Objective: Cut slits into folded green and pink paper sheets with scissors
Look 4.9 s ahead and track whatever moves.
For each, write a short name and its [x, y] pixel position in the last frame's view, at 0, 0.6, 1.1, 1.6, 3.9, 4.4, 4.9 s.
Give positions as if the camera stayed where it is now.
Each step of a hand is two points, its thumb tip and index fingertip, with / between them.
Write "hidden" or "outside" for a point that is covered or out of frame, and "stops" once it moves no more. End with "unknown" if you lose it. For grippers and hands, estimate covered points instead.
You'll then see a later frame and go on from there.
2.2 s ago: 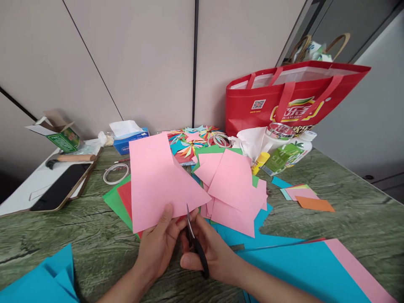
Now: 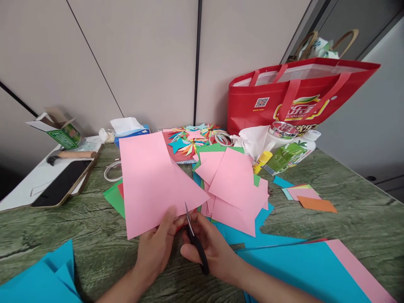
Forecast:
pink paper sheet: [152, 187] [152, 188] [151, 188] [152, 189] hidden [160, 193] [159, 193]
left hand: [178, 207]/[174, 197] [178, 209]/[176, 207] [178, 209]/[176, 210] [177, 208]/[180, 210] unknown
right hand: [181, 252]/[185, 230] [182, 251]/[183, 232] [180, 252]/[182, 233] [180, 248]/[185, 236] [181, 244]/[184, 217] [183, 244]/[184, 212] [181, 241]/[183, 213]

